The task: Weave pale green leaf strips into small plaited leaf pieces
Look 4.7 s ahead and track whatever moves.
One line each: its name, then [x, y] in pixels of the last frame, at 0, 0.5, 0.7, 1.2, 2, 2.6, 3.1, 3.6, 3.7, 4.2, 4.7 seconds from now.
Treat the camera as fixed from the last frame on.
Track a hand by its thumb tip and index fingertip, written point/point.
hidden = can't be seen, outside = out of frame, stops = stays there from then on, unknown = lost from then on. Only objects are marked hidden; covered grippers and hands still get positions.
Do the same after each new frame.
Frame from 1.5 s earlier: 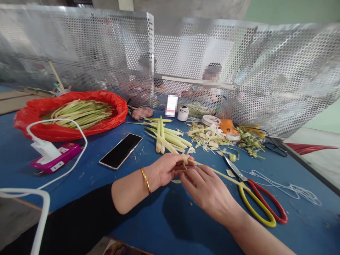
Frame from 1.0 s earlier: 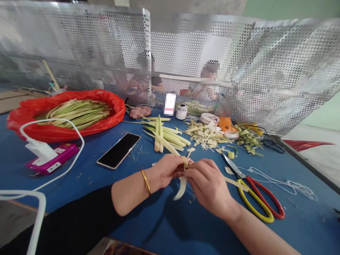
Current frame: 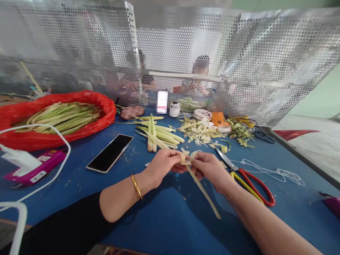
pale green plaited leaf strip piece: [185, 159] [185, 159] [185, 159] [180, 155] [186, 160] [182, 155] [182, 156] [183, 157] [183, 157] [181, 157] [184, 160]
left hand: [188, 157]/[192, 159] [188, 159]/[192, 161] [187, 159]/[193, 158] [186, 151]/[185, 153] [192, 169]/[188, 169] [187, 155]/[187, 155] [185, 158]/[188, 154] [188, 160]/[187, 156] [188, 160]/[187, 156] [187, 159]/[185, 152] [187, 164]/[186, 150]
right hand: [188, 161]/[193, 166] [187, 156]/[192, 162] [185, 155]/[193, 163] [189, 161]/[186, 157] [189, 154]/[194, 164] [193, 156]/[189, 153] [203, 152]/[198, 151] [200, 148]/[200, 152] [202, 144]/[200, 149] [195, 151]/[199, 164] [192, 163]/[199, 173]

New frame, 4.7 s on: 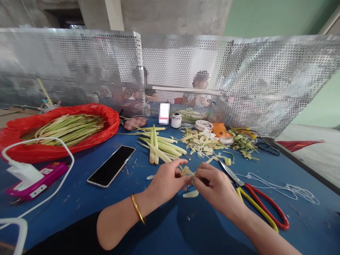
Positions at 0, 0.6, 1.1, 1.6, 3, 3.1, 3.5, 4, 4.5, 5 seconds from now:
pale green plaited leaf strip piece: [188, 174] [187, 176] [193, 188] [198, 197] [194, 180] [191, 174] [184, 162] [183, 163] [180, 162] [183, 169]
left hand: [192, 178]/[189, 162] [190, 181]/[189, 162] [191, 191]/[194, 165] [191, 204]/[198, 213] [197, 179]/[197, 184] [194, 174]/[195, 176] [189, 167]/[192, 164] [190, 163]/[192, 167] [187, 159]/[189, 166] [192, 168]/[188, 174]
right hand: [196, 177]/[204, 189] [191, 176]/[196, 185] [190, 175]/[193, 184] [195, 166]/[197, 172] [202, 159]/[203, 167] [206, 160]/[207, 166] [188, 175]/[186, 171] [190, 182]/[192, 193] [187, 189]/[191, 201] [193, 169]/[195, 179]

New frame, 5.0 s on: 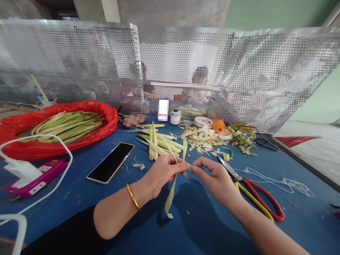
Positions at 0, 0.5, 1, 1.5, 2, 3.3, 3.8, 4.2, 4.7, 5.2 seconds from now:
pale green plaited leaf strip piece: [182, 164] [184, 167] [191, 179] [192, 177] [192, 183] [200, 192] [196, 181] [191, 173] [194, 178] [195, 176]
left hand: [191, 164]/[187, 170] [188, 167]/[186, 172] [193, 168]/[194, 186] [199, 180]/[195, 185] [198, 188]/[198, 194] [204, 190]/[204, 202] [199, 177]/[202, 185] [193, 167]/[193, 177] [198, 175]/[197, 183] [196, 170]/[198, 181]
right hand: [192, 164]/[194, 174] [198, 164]/[204, 174] [193, 163]/[194, 172] [192, 164]/[200, 175] [192, 167]/[192, 169] [197, 162]/[199, 169] [205, 156]/[202, 159] [192, 163]/[195, 174] [197, 162]/[203, 172] [197, 161]/[201, 170]

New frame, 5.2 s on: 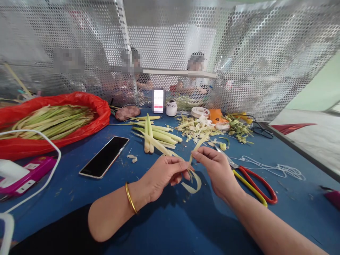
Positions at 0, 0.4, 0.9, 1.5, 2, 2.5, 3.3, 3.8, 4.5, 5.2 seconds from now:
pale green plaited leaf strip piece: [190, 167] [189, 168] [184, 160] [181, 156] [181, 155] [180, 152] [181, 156] [186, 161] [188, 165] [179, 155]
left hand: [191, 161]/[193, 172] [195, 165]/[191, 171] [188, 156]/[185, 164] [185, 156]/[182, 162] [180, 148]/[182, 157] [183, 149]/[184, 154] [186, 158]/[185, 157] [187, 161]/[189, 163] [190, 167]/[190, 170] [179, 148]/[180, 154]
right hand: [192, 152]/[196, 161] [192, 150]/[194, 159] [185, 159]/[191, 168] [187, 158]/[194, 167] [189, 156]/[192, 165] [194, 154]/[192, 156] [178, 174]/[187, 184] [190, 150]/[189, 159] [188, 157]/[192, 163] [185, 156]/[188, 164]

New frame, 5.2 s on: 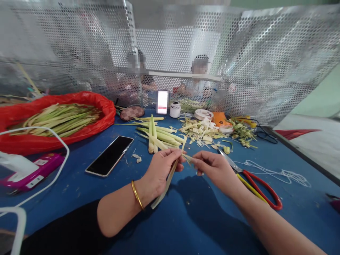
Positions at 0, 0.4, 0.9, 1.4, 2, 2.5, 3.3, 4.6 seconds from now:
pale green plaited leaf strip piece: [184, 156] [189, 157] [198, 181] [197, 183] [193, 177] [179, 160] [186, 164] [185, 161]
left hand: [184, 150]/[185, 155] [190, 154]/[193, 159] [203, 181]/[197, 194] [199, 181]/[195, 194] [196, 179]/[195, 188] [184, 153]/[187, 155] [190, 161]/[193, 162] [187, 161]/[185, 163]
right hand: [191, 158]/[193, 166] [199, 152]/[199, 160] [186, 163]/[193, 177] [186, 163]/[193, 178] [191, 162]/[193, 166] [183, 180]/[181, 183] [197, 161]/[194, 164] [192, 156]/[193, 154]

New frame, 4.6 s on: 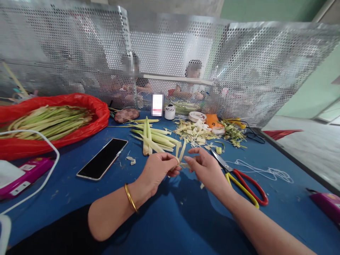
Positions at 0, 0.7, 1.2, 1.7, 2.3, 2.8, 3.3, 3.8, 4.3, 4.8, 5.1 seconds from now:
pale green plaited leaf strip piece: [179, 162] [186, 172] [187, 170] [185, 169] [185, 171] [185, 171] [186, 170] [185, 168] [186, 164] [185, 164] [183, 168]
left hand: [180, 162]/[178, 165] [187, 173]/[187, 177] [190, 172]/[188, 177] [183, 171]/[185, 175] [183, 172]/[184, 176] [184, 172]/[185, 176] [184, 171]/[185, 174] [186, 166]/[186, 173] [189, 166]/[189, 170] [192, 167]/[191, 175] [191, 176]/[189, 182]
right hand: [185, 157]/[187, 155] [187, 162]/[182, 167] [186, 163]/[187, 171] [196, 159]/[193, 157] [201, 162]/[196, 162] [198, 156]/[198, 160] [195, 164]/[198, 170] [197, 166]/[198, 172] [190, 161]/[191, 165] [186, 161]/[183, 164] [184, 165]/[186, 170]

